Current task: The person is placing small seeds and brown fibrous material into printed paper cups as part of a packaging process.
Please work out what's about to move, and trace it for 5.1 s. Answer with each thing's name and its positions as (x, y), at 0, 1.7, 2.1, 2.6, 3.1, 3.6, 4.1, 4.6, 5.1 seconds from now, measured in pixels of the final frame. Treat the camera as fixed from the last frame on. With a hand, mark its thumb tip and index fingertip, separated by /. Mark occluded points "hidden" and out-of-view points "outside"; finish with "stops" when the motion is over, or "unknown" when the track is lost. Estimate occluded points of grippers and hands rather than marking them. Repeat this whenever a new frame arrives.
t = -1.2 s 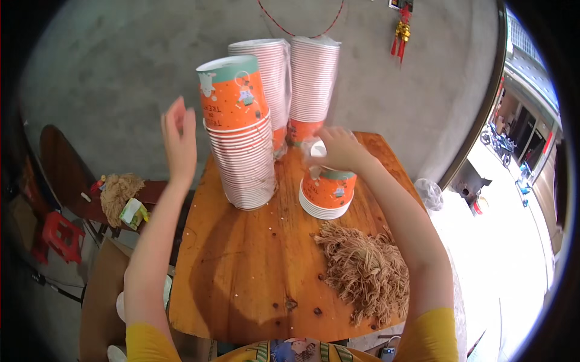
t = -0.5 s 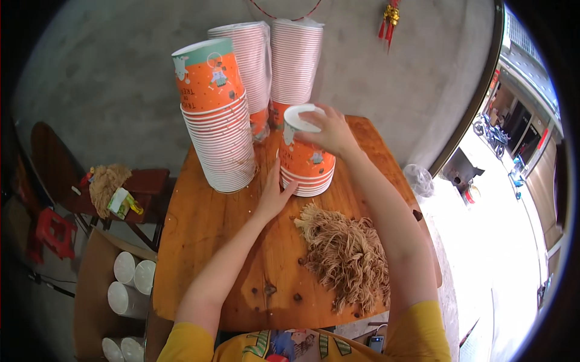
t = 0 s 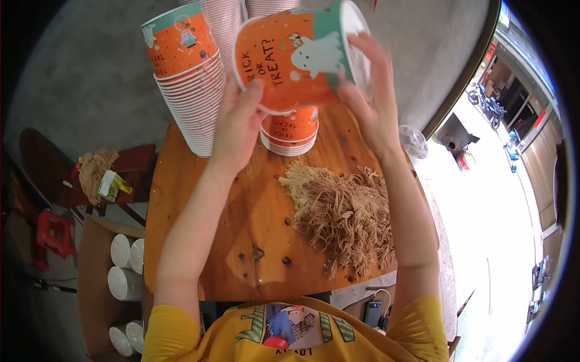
orange Halloween paper bucket: (299, 59) (231, 191) (231, 191) (231, 191) (231, 191) (231, 190) (233, 192) (240, 193) (246, 196)
strand of brown twine: hidden hidden hidden hidden hidden (254, 295) (291, 287) (306, 277) (264, 224)
left hand: (254, 80)/(258, 59) (208, 245)/(211, 248) (242, 258)/(243, 252) (242, 261)/(243, 257) (167, 254)/(170, 249) (256, 196)/(245, 175) (231, 224)/(234, 205) (247, 213)/(251, 201) (232, 210)/(237, 199)
right hand: (331, 88)/(353, 41) (221, 258)/(222, 250) (321, 230)/(312, 221) (286, 263)/(286, 254) (322, 265)/(323, 264) (180, 357)/(172, 348) (275, 254)/(276, 252) (284, 223)/(286, 223) (266, 225)/(274, 221)

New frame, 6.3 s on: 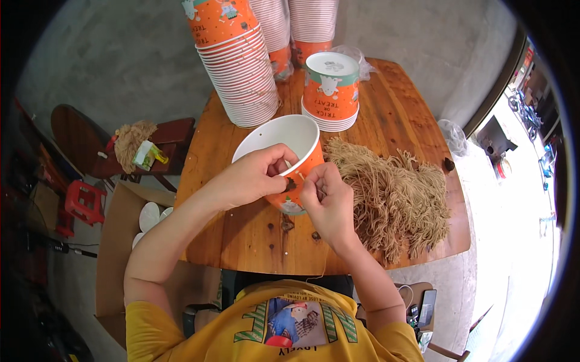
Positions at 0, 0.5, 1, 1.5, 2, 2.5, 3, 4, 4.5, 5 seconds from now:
orange Halloween paper bucket: (281, 164) (281, 165) (283, 165) (294, 160) stops
strand of brown twine: (304, 179) (306, 180) (311, 177) (316, 185) (318, 173) (317, 170) (331, 177) (329, 176) (327, 170) (331, 174)
left hand: (286, 184)/(296, 172) (289, 189)/(303, 171) (302, 184)/(309, 177) (303, 172)/(297, 170) (316, 161)/(319, 172) (319, 174)/(322, 178) (323, 174)/(323, 185) (314, 187)/(326, 172) (320, 175)/(330, 161) (309, 163)/(319, 152)
right hand: (303, 185)/(312, 183) (306, 181)/(312, 181) (311, 183)/(317, 185) (322, 188)/(327, 188) (325, 167)/(325, 164) (320, 157)/(319, 153) (338, 173)/(340, 166) (345, 176)/(345, 172) (326, 180)/(328, 175) (328, 181)/(333, 180)

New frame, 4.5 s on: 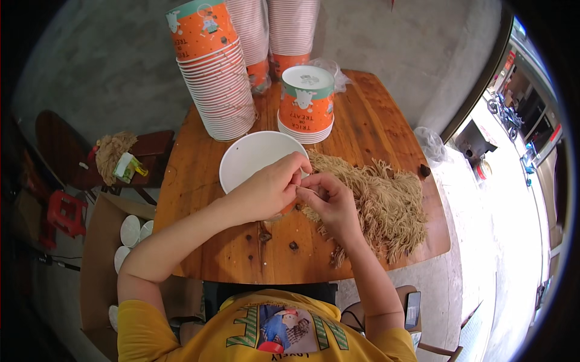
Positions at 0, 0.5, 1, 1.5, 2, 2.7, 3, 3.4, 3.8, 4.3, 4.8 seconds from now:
strand of brown twine: (301, 182) (305, 186) (304, 188) (304, 188) (303, 187) (304, 188) (300, 190) (306, 192) (306, 189) (306, 199) (263, 193)
left hand: (295, 187)/(304, 172) (284, 176)/(293, 165) (294, 188)/(291, 187) (294, 187)/(291, 185) (295, 190)/(296, 174) (298, 189)/(297, 173) (297, 194)/(301, 178) (296, 186)/(293, 184) (299, 188)/(295, 186) (293, 189)/(286, 184) (245, 213)/(243, 210)
right hand: (300, 192)/(303, 186) (303, 192)/(308, 191) (303, 192)/(309, 192) (303, 193)/(308, 192) (305, 192)/(310, 192) (304, 196)/(308, 185) (305, 193)/(307, 188) (310, 195)/(313, 193) (308, 197)/(312, 190) (313, 208)/(316, 203) (268, 183)/(271, 179)

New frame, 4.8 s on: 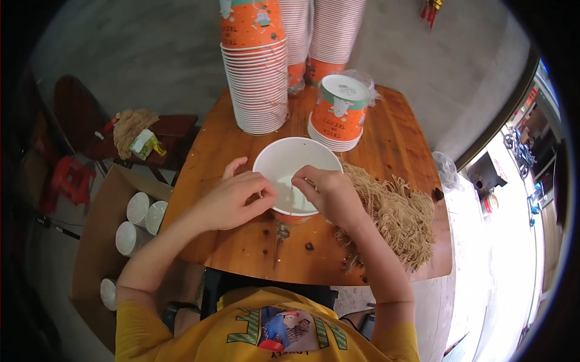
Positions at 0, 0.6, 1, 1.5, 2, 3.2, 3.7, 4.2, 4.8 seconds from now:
orange Halloween paper bucket: (296, 180) (292, 179) (293, 180) (271, 166) (274, 164) (285, 164) (280, 163) (275, 163) (273, 163)
strand of brown twine: (292, 191) (282, 185) (281, 180) (297, 154) (290, 168) (292, 158) (280, 154) (281, 154) (291, 158)
left hand: (271, 207)/(270, 204) (272, 201)/(264, 202) (265, 208)/(265, 206) (231, 154)/(237, 150) (335, 217)/(333, 203) (293, 185)/(285, 175) unknown
right hand: (298, 182)/(301, 178) (291, 170)/(298, 174) (293, 167)/(299, 169) (377, 171)/(365, 164) (344, 179)/(334, 171) (324, 177)/(328, 175) (300, 188)/(306, 187) (297, 187)/(304, 185) (301, 190)/(306, 186)

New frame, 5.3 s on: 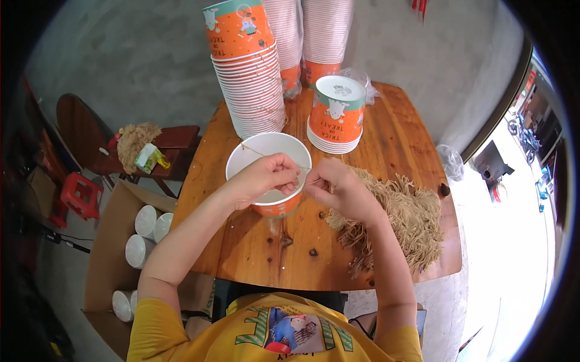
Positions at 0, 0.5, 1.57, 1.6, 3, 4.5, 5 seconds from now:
strand of brown twine: (283, 163) (274, 161) (285, 156) (285, 155) (274, 160) stops
left hand: (294, 174)/(298, 174) (296, 184)/(303, 182) (308, 179)/(307, 183) (308, 179)/(307, 183) (300, 185)/(300, 180) (302, 182)/(302, 180) (305, 182)/(304, 171)

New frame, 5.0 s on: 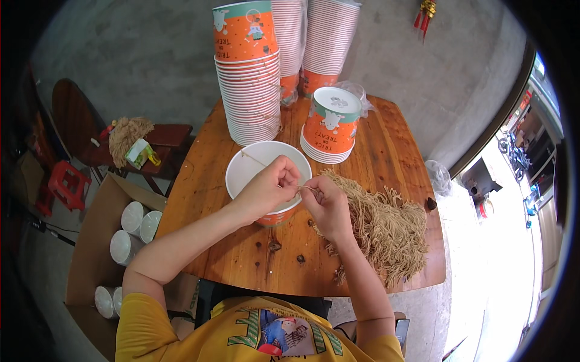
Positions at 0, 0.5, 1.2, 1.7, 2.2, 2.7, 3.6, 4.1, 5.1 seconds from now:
orange Halloween paper bucket: (269, 182) (269, 182) (269, 182) (269, 182) (263, 182) (266, 189) (261, 188) (237, 136) (246, 32)
strand of brown twine: (266, 166) (265, 164) (269, 169) (273, 168) (276, 170) (267, 180) (293, 169) hidden hidden
left hand: (297, 189)/(296, 178) (299, 188)/(297, 177) (295, 194)/(294, 191) (294, 191)/(291, 190) (285, 196)/(280, 195) (254, 216)/(255, 205) (259, 217)/(261, 213) (222, 70)/(229, 64) (231, 45)/(212, 30)
right hand: (304, 192)/(308, 191) (307, 192)/(307, 187) (308, 191)/(311, 187) (310, 196)/(313, 190) (310, 203)/(310, 195) (279, 200)/(276, 194) (302, 178)/(302, 173) (273, 190)/(282, 137) (287, 71)/(303, 44)

